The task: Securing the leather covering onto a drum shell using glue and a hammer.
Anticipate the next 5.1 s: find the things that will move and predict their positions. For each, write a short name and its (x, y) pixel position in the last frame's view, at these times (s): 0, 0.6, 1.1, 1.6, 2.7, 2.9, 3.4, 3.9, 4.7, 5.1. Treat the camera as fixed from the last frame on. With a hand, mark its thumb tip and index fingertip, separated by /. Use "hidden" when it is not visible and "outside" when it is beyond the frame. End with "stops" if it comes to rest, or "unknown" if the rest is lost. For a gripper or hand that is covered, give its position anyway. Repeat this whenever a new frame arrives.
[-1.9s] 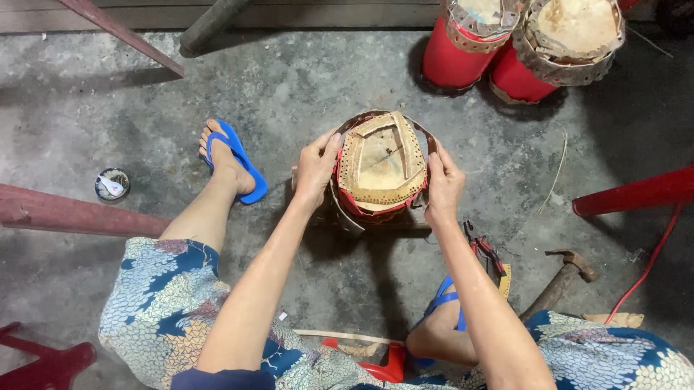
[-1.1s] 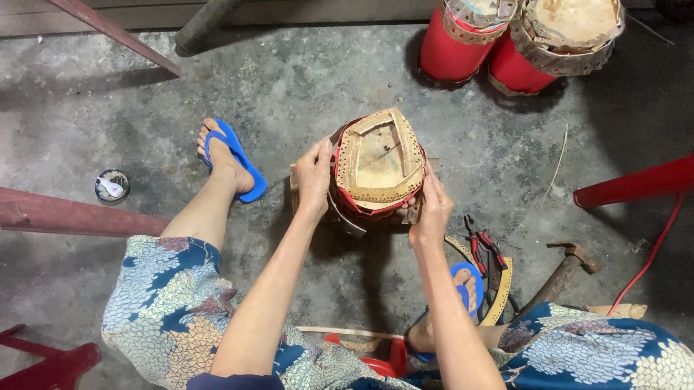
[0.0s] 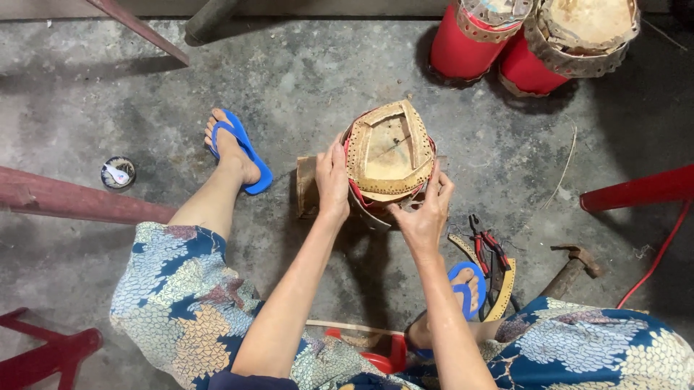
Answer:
left hand: (337, 144)/(339, 133) (352, 190)/(345, 177) (362, 196)/(343, 178) (362, 200)/(344, 183) (365, 196)/(346, 184) (365, 198)/(348, 186) (386, 210)/(376, 196) (391, 208)/(379, 200) stops
right hand: (386, 202)/(441, 161) (391, 201)/(441, 161) (392, 202)/(441, 160) (390, 203)/(441, 161) (401, 199)/(431, 156) (398, 199)/(429, 156) (402, 196)/(432, 159) (402, 194)/(430, 165) (407, 191)/(429, 167) (407, 192)/(430, 164)

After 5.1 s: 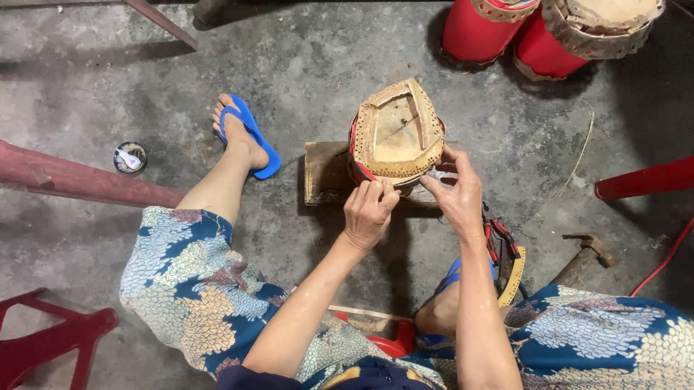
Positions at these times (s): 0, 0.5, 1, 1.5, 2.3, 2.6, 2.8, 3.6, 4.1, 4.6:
dark perforated leather strip: (404, 188) (401, 187) (399, 189) (393, 188) (382, 185) (383, 185) (383, 185) (386, 186) (389, 187) (392, 186)
left hand: (400, 190)/(390, 184) (399, 189)/(391, 187) (394, 190)/(388, 186) (370, 178)/(366, 174) (341, 131)/(337, 108) (374, 189)/(340, 120) (375, 190)/(340, 118) (381, 193)/(342, 119) (382, 192)/(341, 120) (386, 194)/(343, 122)
right hand: (415, 177)/(439, 148) (401, 187)/(440, 150) (402, 185)/(443, 144) (399, 184)/(439, 144) (387, 184)/(428, 153) (393, 182)/(432, 153) (391, 180)/(431, 149) (405, 176)/(429, 152) stops

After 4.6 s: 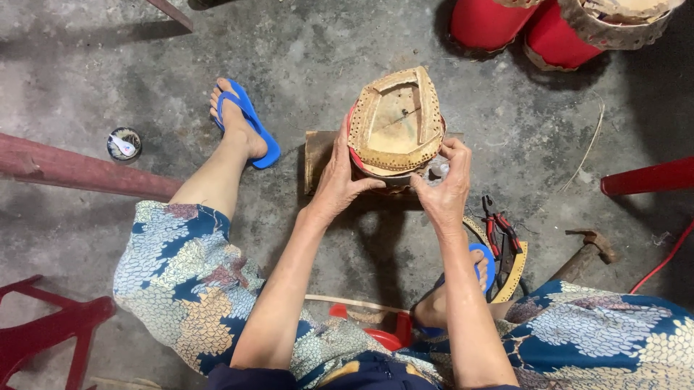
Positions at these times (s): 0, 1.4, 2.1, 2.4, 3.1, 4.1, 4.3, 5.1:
red drum with hide head: (396, 127) (393, 127) (389, 127) (391, 127) (406, 148) (399, 150) stops
dark perforated leather strip: (396, 180) (399, 180) (398, 179) (398, 178) (385, 140) (354, 149) stops
left hand: (389, 188)/(346, 112) (394, 185)/(342, 117) (397, 181)/(340, 114) (398, 181)/(344, 117) (383, 173)/(351, 161) (370, 179)/(343, 166) (367, 180)/(344, 167) (359, 171)/(344, 150)
right hand: (404, 172)/(439, 149) (416, 171)/(441, 154) (409, 173)/(434, 155) (397, 171)/(434, 144) (384, 169)/(396, 123) (358, 173)/(359, 139) (356, 174)/(356, 138) (362, 164)/(358, 132)

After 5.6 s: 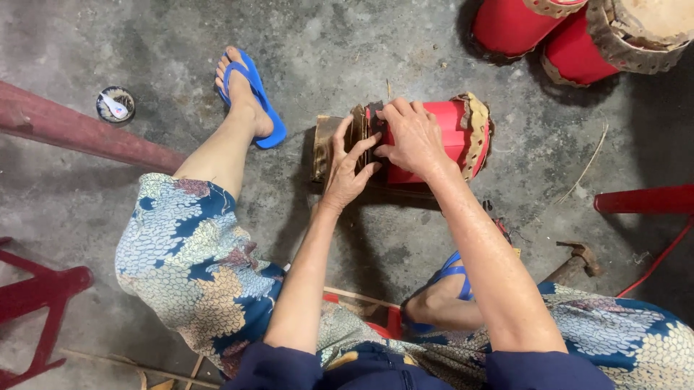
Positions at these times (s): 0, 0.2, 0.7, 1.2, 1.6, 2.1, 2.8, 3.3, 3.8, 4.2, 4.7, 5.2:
small white glue bottle: hidden hidden hidden hidden (476, 177) (534, 124) (414, 138) (410, 140) (412, 147) (410, 155) (406, 158) (398, 165)
left hand: (382, 163)/(381, 136) (382, 164)/(384, 137) (380, 161)/(384, 138) (383, 162)/(384, 133) (384, 165)/(385, 134) (381, 164)/(373, 149) (386, 169)/(373, 150) (387, 171)/(373, 153) (386, 174)/(373, 160) stops
right hand: (381, 154)/(382, 119) (381, 153)/(382, 119) (570, 114)/(581, 106) (473, 164)/(476, 159) (470, 169)/(476, 168) (529, 128)/(545, 126) (412, 136)/(418, 121) (409, 140)/(415, 125) (410, 146)/(416, 135) (410, 154)/(416, 145) (407, 157)/(414, 150) (401, 163)/(404, 161)

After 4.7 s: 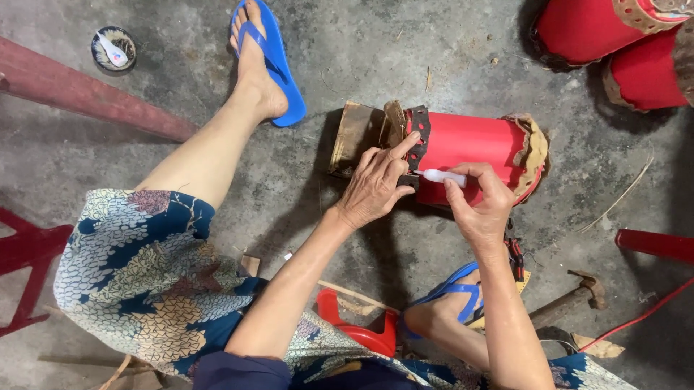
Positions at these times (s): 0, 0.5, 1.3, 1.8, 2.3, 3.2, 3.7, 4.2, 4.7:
small white glue bottle: (444, 177) (434, 183) (448, 175) (490, 155) (485, 156) (470, 165) (451, 166) (446, 162) (433, 162)
left hand: (416, 191)/(403, 178) (415, 190)/(403, 176) (418, 188)/(404, 175) (417, 183)/(405, 166) (422, 174)/(414, 156) (414, 178)/(425, 138) stops
right hand: (447, 177)/(456, 171) (438, 183)/(444, 183) (457, 176)/(465, 172) (491, 158)/(490, 147) (489, 161)/(488, 155) (474, 170)/(477, 165) (454, 165)/(456, 158) (448, 161)/(446, 156) (433, 159)/(434, 157)

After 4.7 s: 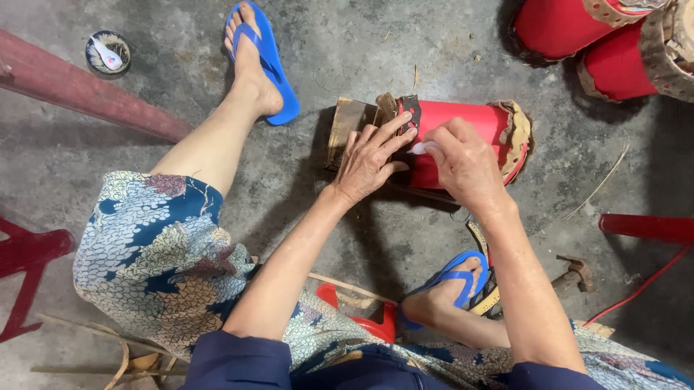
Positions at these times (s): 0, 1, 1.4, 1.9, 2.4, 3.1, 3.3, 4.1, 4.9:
small white glue bottle: (424, 148) (530, 193) (484, 195) (476, 197) (479, 198) (498, 198) hidden hidden hidden
right hand: (424, 145)/(425, 142) (516, 190)/(529, 185) (481, 193)/(486, 192) (470, 195)/(475, 196) (470, 193)/(480, 191) (550, 186)/(581, 180) (420, 183)/(456, 125) (402, 178)/(413, 120) (401, 174)/(414, 123)

